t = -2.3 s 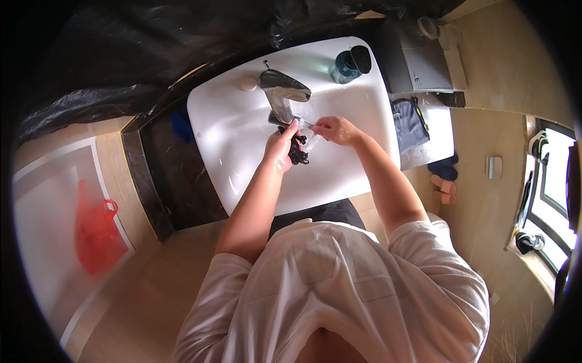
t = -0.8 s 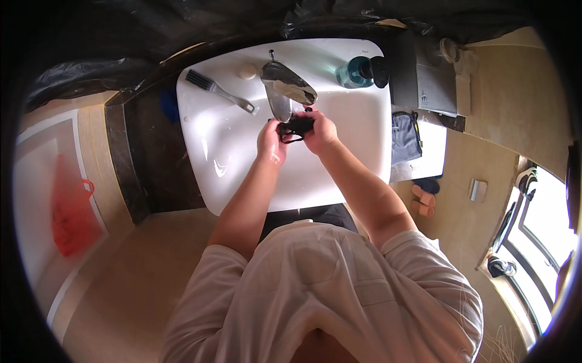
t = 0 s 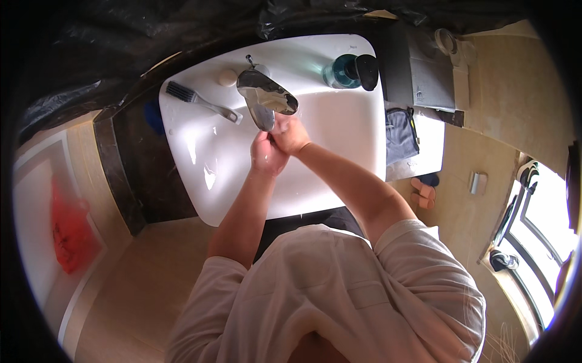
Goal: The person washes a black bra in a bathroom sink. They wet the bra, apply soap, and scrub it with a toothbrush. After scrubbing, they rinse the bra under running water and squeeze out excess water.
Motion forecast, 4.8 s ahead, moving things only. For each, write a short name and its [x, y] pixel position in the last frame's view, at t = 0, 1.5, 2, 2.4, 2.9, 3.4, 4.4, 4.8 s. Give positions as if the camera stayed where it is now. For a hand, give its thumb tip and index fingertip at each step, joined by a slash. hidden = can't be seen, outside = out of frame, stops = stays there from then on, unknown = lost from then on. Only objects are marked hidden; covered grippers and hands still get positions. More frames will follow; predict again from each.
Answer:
left hand: [259, 125]/[277, 114] [267, 119]/[275, 110] [254, 122]/[268, 113] [252, 120]/[266, 112] [267, 117]/[274, 116] [261, 116]/[274, 118] [249, 124]/[266, 118] [255, 123]/[273, 121]
right hand: [263, 130]/[261, 122] [275, 122]/[274, 110] [253, 135]/[261, 121] [256, 136]/[260, 125] [277, 120]/[275, 117] [273, 119]/[280, 123] [245, 150]/[259, 150] [263, 131]/[271, 132]

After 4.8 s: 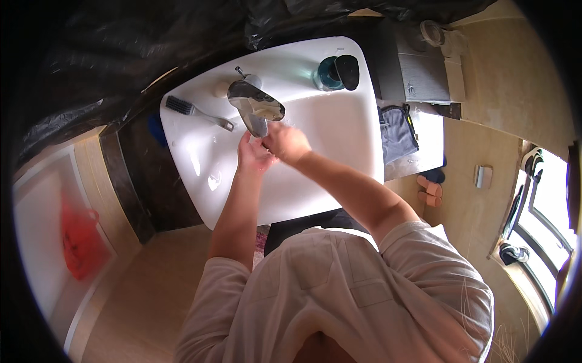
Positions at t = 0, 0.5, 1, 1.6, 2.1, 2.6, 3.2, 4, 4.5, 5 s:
black strappy bundle (bra or laces): [265, 143] [275, 142] hidden hidden [252, 148] [285, 128] [275, 149] hidden hidden hidden
left hand: [255, 129]/[272, 127] [263, 120]/[277, 123] [267, 126]/[277, 125] [255, 131]/[266, 128] [252, 130]/[264, 122] [263, 111]/[282, 109] [272, 115]/[290, 111] [245, 119]/[250, 118] [250, 131]/[261, 124] [246, 127]/[260, 115]
right hand: [263, 137]/[271, 138] [274, 120]/[274, 131] [259, 140]/[269, 138] [252, 155]/[261, 148] [245, 133]/[245, 127] [284, 128]/[281, 118] [270, 129]/[266, 123] [258, 138]/[250, 131] [257, 131]/[256, 127] [252, 143]/[252, 136]

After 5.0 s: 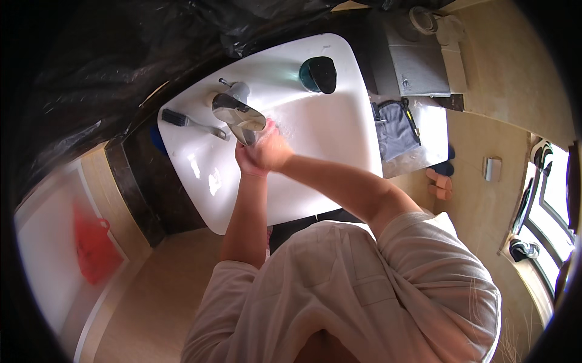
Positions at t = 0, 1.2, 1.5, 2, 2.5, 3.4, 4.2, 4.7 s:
black strappy bundle (bra or laces): hidden [270, 144] [270, 142] [270, 137] [262, 143] hidden hidden [221, 202]
left hand: [242, 133]/[255, 120] [257, 129]/[266, 127] [252, 143]/[255, 132] [255, 122]/[265, 116] [250, 134]/[256, 131] [197, 156]/[181, 138] [205, 164]/[218, 142] [235, 207]/[223, 183]
right hand: [248, 148]/[248, 141] [264, 120]/[255, 127] [251, 129]/[250, 133] [291, 138]/[281, 131] [284, 136]/[256, 114] [214, 159]/[215, 153] [192, 183]/[207, 173] [236, 209]/[220, 184]

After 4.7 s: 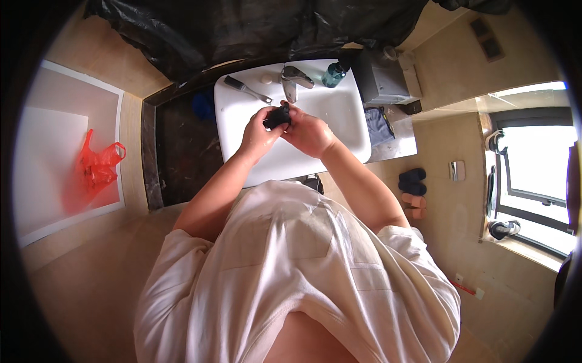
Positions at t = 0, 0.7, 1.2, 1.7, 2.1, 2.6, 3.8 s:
black strappy bundle (bra or laces): [277, 117] [291, 107] [310, 110] [320, 111] [315, 114] [323, 118] [314, 127]
left hand: [286, 124]/[279, 110] [290, 104]/[291, 100] [282, 98]/[280, 97] [286, 99]/[287, 88] [298, 104]/[297, 100] [282, 84]/[287, 82] [303, 135]/[307, 117]
right hand: [296, 111]/[283, 103] [305, 122]/[305, 94] [321, 101]/[311, 100] [332, 97]/[321, 101] [326, 99]/[314, 106] [327, 110]/[319, 113] [325, 110]/[309, 110]

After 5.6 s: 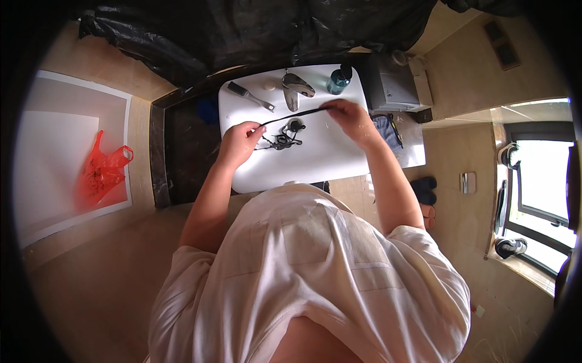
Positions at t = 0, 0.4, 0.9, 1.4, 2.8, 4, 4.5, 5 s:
black strappy bundle (bra or laces): [285, 136] [288, 137] [288, 136] [294, 136] [302, 121] [294, 129] [287, 135] [298, 128]
left hand: [264, 128]/[259, 128] [249, 121]/[253, 105] [286, 125]/[278, 96] [293, 128]/[297, 125] [280, 136]/[281, 139] [262, 109]/[265, 108] [243, 103]/[245, 101] [238, 108]/[242, 108]
right hand: [330, 109]/[325, 110] [341, 127]/[335, 119] [296, 134]/[293, 131] [302, 123]/[300, 121] [366, 93]/[360, 97] [328, 129]/[330, 125] [330, 156]/[321, 159] [350, 137]/[343, 122]

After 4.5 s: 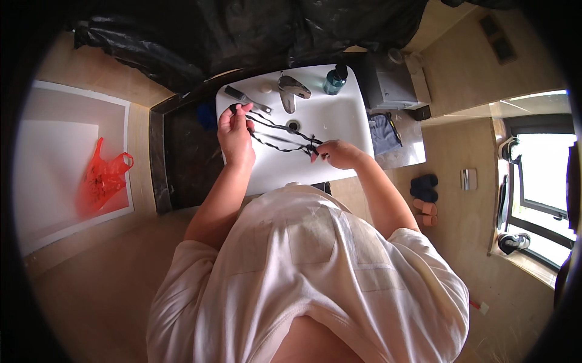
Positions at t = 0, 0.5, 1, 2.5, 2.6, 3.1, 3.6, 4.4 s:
black strappy bundle (bra or laces): [284, 138] [295, 131] [289, 143] [291, 141] [291, 139] [294, 140] [303, 130] [298, 128]
left hand: [238, 107]/[241, 105] [235, 113]/[238, 112] [285, 133]/[290, 127] [272, 125]/[277, 121] [274, 127]/[279, 122] [265, 126]/[266, 121] [289, 133]/[277, 112] [282, 118]/[279, 119]
right hand: [328, 158]/[319, 161] [348, 137]/[340, 123] [302, 134]/[297, 124] [305, 145]/[302, 139] [306, 145]/[303, 139] [324, 133]/[317, 130] [312, 118]/[312, 125] [310, 115]/[313, 114]

